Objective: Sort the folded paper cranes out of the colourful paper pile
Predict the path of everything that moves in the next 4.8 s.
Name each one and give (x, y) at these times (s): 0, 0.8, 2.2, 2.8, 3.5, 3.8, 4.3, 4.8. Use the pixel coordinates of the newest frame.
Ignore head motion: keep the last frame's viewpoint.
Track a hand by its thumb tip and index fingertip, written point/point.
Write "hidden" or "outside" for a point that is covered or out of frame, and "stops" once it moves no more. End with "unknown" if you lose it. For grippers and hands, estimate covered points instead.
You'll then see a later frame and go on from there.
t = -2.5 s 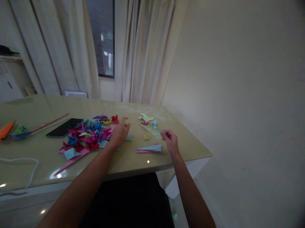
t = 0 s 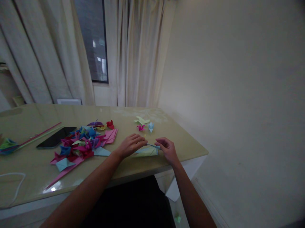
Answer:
light blue folded paper triangle: (151, 146) (149, 152) (148, 153) (148, 153) (148, 153) (148, 153) hidden hidden
pink folded paper triangle: (112, 136) hidden (141, 137) (153, 150) (149, 150) (149, 150) hidden hidden
pink folded paper triangle: hidden hidden (121, 138) (121, 138) (132, 134) (137, 137) (147, 149) (147, 151)
left hand: (144, 145)/(148, 144) (118, 133)/(117, 135) (137, 133)/(140, 131) (149, 153)/(150, 150) (134, 134)/(132, 136) (138, 134)/(138, 133) (145, 146)/(144, 149) (146, 148)/(145, 152)

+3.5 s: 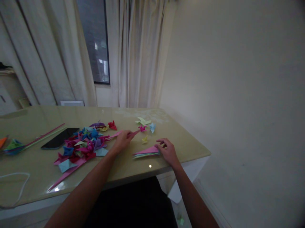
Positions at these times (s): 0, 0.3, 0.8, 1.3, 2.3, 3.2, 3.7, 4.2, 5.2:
pink folded paper triangle: (133, 134) (139, 138) (149, 150) (148, 151) (148, 150) (148, 150) hidden hidden hidden
pink folded paper triangle: (114, 136) (114, 136) (114, 136) (114, 136) (139, 132) (151, 145) (149, 150) stops
pink paper crane: hidden hidden hidden hidden hidden hidden hidden (136, 138) (158, 129)
left hand: (136, 135)/(133, 137) (140, 134)/(139, 134) (146, 147)/(146, 150) (148, 149)/(146, 153) (135, 133)/(135, 134) (112, 134)/(114, 130) (120, 132)/(123, 130) (136, 134)/(136, 133) (112, 132)/(114, 128)
right hand: (155, 144)/(156, 142) (154, 145)/(155, 143) (156, 145)/(154, 142) (155, 146)/(155, 138) (155, 146)/(154, 144) (158, 144)/(158, 143) (155, 145)/(155, 143) (151, 139)/(151, 137) (161, 127)/(160, 128)

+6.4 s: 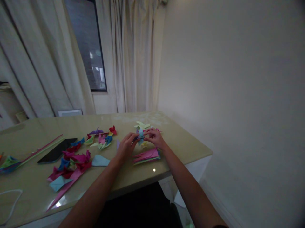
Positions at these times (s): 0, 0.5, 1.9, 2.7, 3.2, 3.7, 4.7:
light blue paper crane: (141, 136) (158, 128) (162, 132) stops
purple paper crane: (136, 138) (130, 135) (135, 138) (149, 129) (148, 132) (149, 130) hidden
dark blue paper crane: hidden hidden hidden hidden (124, 142) (124, 141) (136, 141)
left hand: (139, 140)/(140, 136) (133, 136)/(133, 135) (135, 141)/(136, 132) (121, 140)/(124, 140) (122, 143)/(122, 142) (121, 142)/(122, 143) (132, 139)/(133, 138)
right hand: (143, 139)/(144, 135) (160, 126)/(159, 127) (142, 136)/(141, 135) (152, 130)/(151, 129) (151, 134)/(148, 133) (153, 133)/(149, 131) (143, 134)/(142, 131)

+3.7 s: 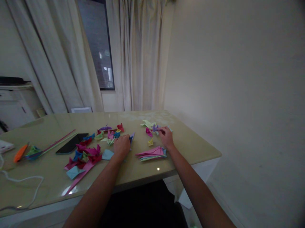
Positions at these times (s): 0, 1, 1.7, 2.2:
dark blue paper crane: (131, 138) (142, 138) (142, 132) (142, 132)
purple folded paper triangle: (133, 136) hidden (131, 137) (127, 127)
magenta paper crane: (149, 132) (149, 132) (163, 131) (163, 131)
left hand: (128, 139)/(129, 140) (139, 136)/(140, 135) (130, 141)/(130, 140) (124, 133)/(126, 134)
right hand: (159, 131)/(155, 130) (149, 132)/(148, 129) (146, 132)/(145, 131) (144, 126)/(144, 126)

